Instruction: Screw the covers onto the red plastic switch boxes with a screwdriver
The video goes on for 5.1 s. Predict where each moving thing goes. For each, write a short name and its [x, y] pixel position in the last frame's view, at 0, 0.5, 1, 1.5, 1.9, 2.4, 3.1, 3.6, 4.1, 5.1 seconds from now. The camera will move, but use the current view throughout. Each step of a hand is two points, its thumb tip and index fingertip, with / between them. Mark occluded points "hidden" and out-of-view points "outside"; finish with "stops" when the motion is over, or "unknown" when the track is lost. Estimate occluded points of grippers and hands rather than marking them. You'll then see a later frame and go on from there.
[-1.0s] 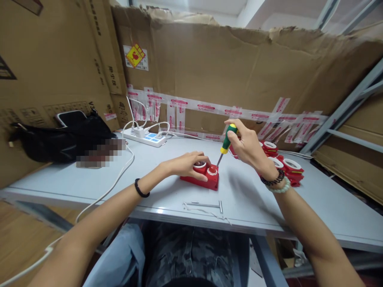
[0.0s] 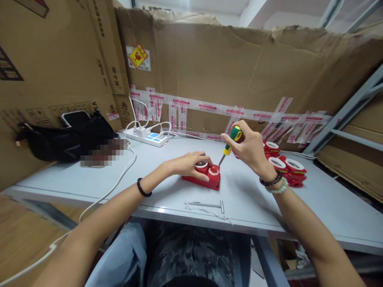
green and yellow screwdriver: [229, 147] [228, 148] [227, 147] [227, 148] [226, 147] [226, 147] [226, 146] [223, 144] [222, 144] [235, 133]
right hand: [228, 136]/[230, 130] [230, 135]/[228, 127] [226, 138]/[225, 124] [229, 141]/[225, 126] [222, 134]/[228, 132] [224, 133]/[227, 131] [222, 132]/[227, 132] [219, 128]/[222, 128] [221, 135]/[215, 126] [241, 120]/[244, 122]

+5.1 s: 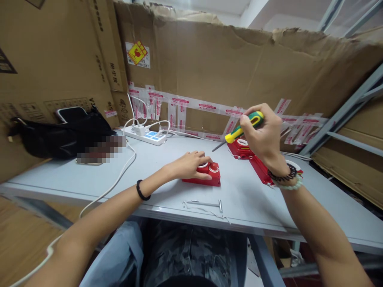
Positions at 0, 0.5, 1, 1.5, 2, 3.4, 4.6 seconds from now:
green and yellow screwdriver: [236, 133] [216, 175] [215, 177] [249, 156] [247, 156] [242, 156] [228, 150]
left hand: [212, 178]/[211, 165] [210, 178]/[209, 165] [210, 177]/[209, 166] [212, 178]/[211, 165] [212, 178]/[212, 164] [212, 178]/[211, 165] [232, 160]/[229, 145]
right hand: [242, 120]/[245, 122] [218, 160]/[221, 161] [217, 163]/[220, 164] [256, 140]/[258, 143] [253, 140]/[255, 143] [246, 142]/[249, 144] [229, 137]/[228, 132]

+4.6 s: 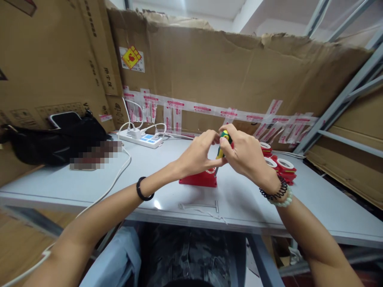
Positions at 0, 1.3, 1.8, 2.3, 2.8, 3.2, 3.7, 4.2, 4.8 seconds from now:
left hand: [226, 160]/[222, 146] [228, 152]/[223, 145] [228, 153]/[221, 146] [229, 155]/[223, 150] [228, 154]/[225, 152] [229, 156]/[221, 152] [210, 182]/[214, 161] [202, 183]/[209, 164] [205, 181]/[208, 162]
right hand: [222, 138]/[221, 134] [223, 139]/[227, 136] [219, 143]/[223, 133] [222, 143]/[222, 135] [223, 142]/[225, 135] [221, 143]/[226, 136] [218, 144]/[226, 137] [222, 147]/[212, 136] [218, 135]/[221, 137]

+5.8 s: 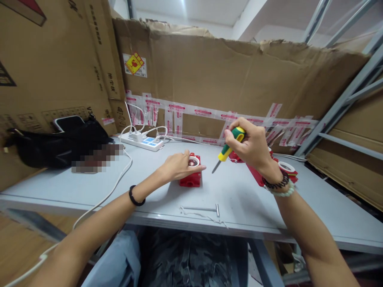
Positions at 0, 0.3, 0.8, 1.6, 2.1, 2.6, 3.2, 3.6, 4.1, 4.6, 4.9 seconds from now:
green and yellow screwdriver: [226, 151] [231, 168] [240, 160] [244, 153] [244, 154] [241, 153] [238, 153] [226, 157] [237, 158] [238, 158] [235, 157]
red plastic switch box: [191, 171] [196, 171] [200, 175] [200, 175] [200, 175] [200, 175] [200, 175] [200, 175] [194, 170] [187, 170] [186, 148]
small metal hammer with chain: [205, 210] [205, 210] [206, 207] [207, 203] stops
left hand: [204, 167]/[189, 162] [202, 169]/[188, 163] [222, 229]/[223, 218] [211, 167]/[208, 167] [210, 166]/[209, 165] [210, 164]/[209, 164] [205, 154]/[203, 155] [200, 149]/[198, 148] [190, 171]/[202, 157] [188, 182]/[194, 160] [188, 161]/[187, 139]
right hand: [226, 131]/[230, 135] [231, 145]/[235, 149] [243, 139]/[246, 145] [260, 134]/[259, 141] [264, 135]/[261, 142] unknown

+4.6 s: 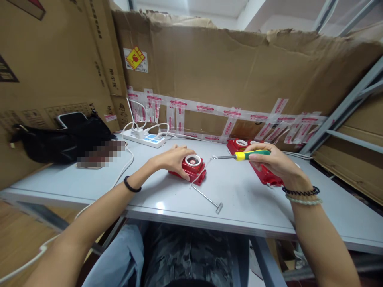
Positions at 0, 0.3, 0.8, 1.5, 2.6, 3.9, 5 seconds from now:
green and yellow screwdriver: [242, 155] [239, 154] [237, 155] [232, 156] [224, 165] [222, 170] [255, 156]
red plastic switch box: [189, 167] [188, 144] [190, 146] [188, 148] [185, 160] [186, 164] [184, 164]
left hand: [190, 179]/[197, 157] [190, 158]/[189, 135] [190, 160]/[189, 137] [190, 161]/[191, 138] [188, 171]/[192, 152] [201, 176]/[199, 166] [184, 174]/[191, 152]
right hand: [248, 157]/[245, 156] [244, 155]/[242, 155] [241, 156]/[241, 156] [239, 158]/[241, 157] [227, 163]/[230, 167] [227, 162]/[234, 173] [256, 143]/[259, 150]

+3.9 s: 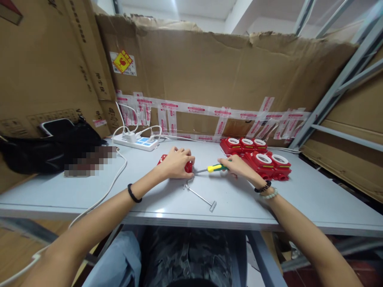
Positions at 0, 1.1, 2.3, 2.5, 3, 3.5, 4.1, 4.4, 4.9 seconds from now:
green and yellow screwdriver: [214, 168] [243, 153] [228, 162] [229, 164] stops
red plastic switch box: [178, 165] [176, 165] [190, 171] stops
left hand: [194, 176]/[192, 166] [177, 175]/[183, 153] [188, 182]/[192, 162] stops
right hand: [219, 160]/[226, 170] [243, 140]/[247, 147] [230, 152]/[232, 154] [232, 153]/[234, 156] stops

